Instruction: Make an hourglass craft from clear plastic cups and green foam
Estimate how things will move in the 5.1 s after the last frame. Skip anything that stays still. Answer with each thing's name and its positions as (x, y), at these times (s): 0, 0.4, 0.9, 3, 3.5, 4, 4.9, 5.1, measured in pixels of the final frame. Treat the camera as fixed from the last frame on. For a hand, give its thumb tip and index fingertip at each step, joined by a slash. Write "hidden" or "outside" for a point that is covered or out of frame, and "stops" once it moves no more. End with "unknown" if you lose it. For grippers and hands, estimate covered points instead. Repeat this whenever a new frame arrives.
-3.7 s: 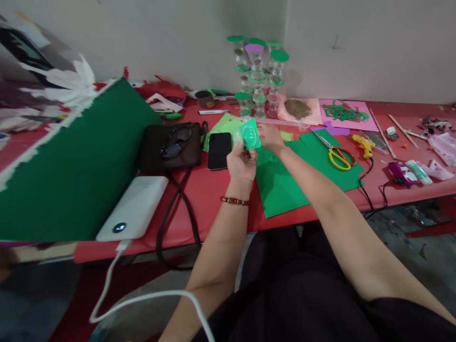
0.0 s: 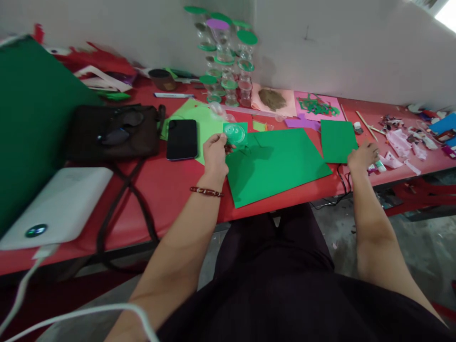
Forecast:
clear plastic cup with green foam base: (236, 134) (237, 135) (252, 145) (222, 127) (229, 130) (204, 117) (248, 137) (251, 143)
large green foam sheet: (275, 167) (275, 167) (275, 167) (358, 113) (352, 110) (343, 104) (265, 165) (262, 169)
medium green foam sheet: (339, 141) (339, 141) (339, 141) (339, 141) (339, 141) (339, 141) (339, 141) (337, 152)
small green foam scrap: (269, 140) (267, 139) (316, 134) (313, 144) stops
left hand: (225, 134)/(225, 139) (228, 135)/(226, 140) (241, 142)/(243, 147) (213, 131)/(211, 134) (219, 133)/(219, 137) (193, 126)/(196, 131) (240, 133)/(240, 141) (243, 140)/(245, 148)
right hand: (351, 146)/(357, 141) (260, 143)/(272, 137) (317, 134)/(323, 130) (378, 141)/(387, 135) unknown

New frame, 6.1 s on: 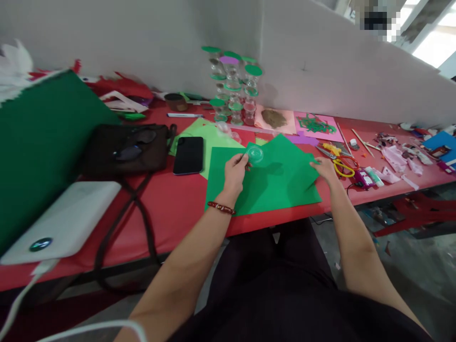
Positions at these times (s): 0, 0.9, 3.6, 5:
clear plastic cup with green foam base: (254, 154) (259, 163) (249, 156) (239, 144)
scissors with yellow and red handles: (337, 162) (337, 162) hidden (274, 145)
left hand: (247, 155)/(249, 161) (254, 156)/(252, 164) (244, 150)/(241, 155) (235, 141)/(231, 143)
right hand: (311, 158)/(314, 161) (264, 155)/(267, 166) unknown

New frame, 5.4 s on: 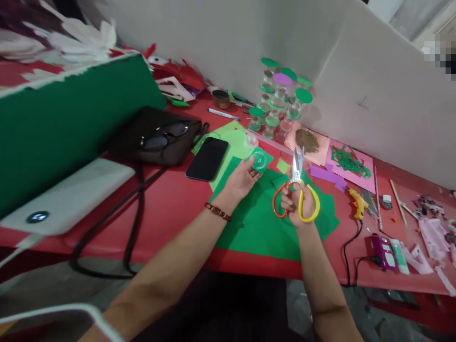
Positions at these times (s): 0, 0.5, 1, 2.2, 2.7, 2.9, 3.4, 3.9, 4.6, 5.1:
scissors with yellow and red handles: (296, 188) (295, 192) (281, 191) (281, 191) (280, 191) (280, 191) (279, 191) stops
right hand: (297, 182)/(291, 185) (278, 197)/(288, 183) (268, 194)/(274, 184) (270, 188)/(271, 188) (269, 187)/(270, 187) (267, 187)/(270, 188) (267, 188)/(269, 189) (266, 188)/(268, 189) stops

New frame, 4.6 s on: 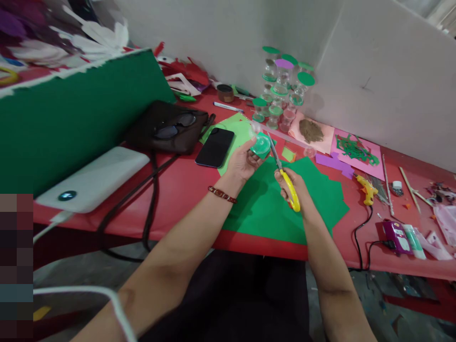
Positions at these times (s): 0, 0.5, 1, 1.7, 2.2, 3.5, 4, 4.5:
left hand: (255, 138)/(256, 141) (253, 136)/(252, 138) (251, 133)/(252, 138) (263, 142)/(262, 144) (263, 142)/(263, 143) (253, 132)/(250, 138) (269, 144)/(259, 145) (269, 143)/(260, 144)

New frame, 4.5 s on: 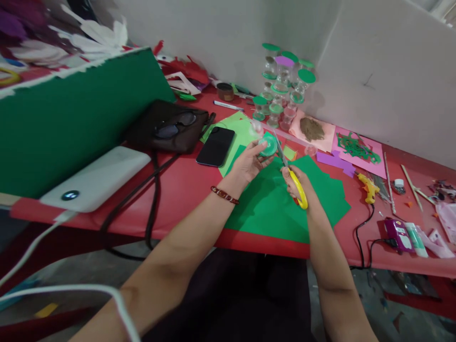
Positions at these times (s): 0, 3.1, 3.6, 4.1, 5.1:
left hand: (270, 142)/(261, 143) (265, 141)/(258, 139) (263, 138)/(255, 141) (259, 134)/(252, 136) (263, 139)/(260, 135)

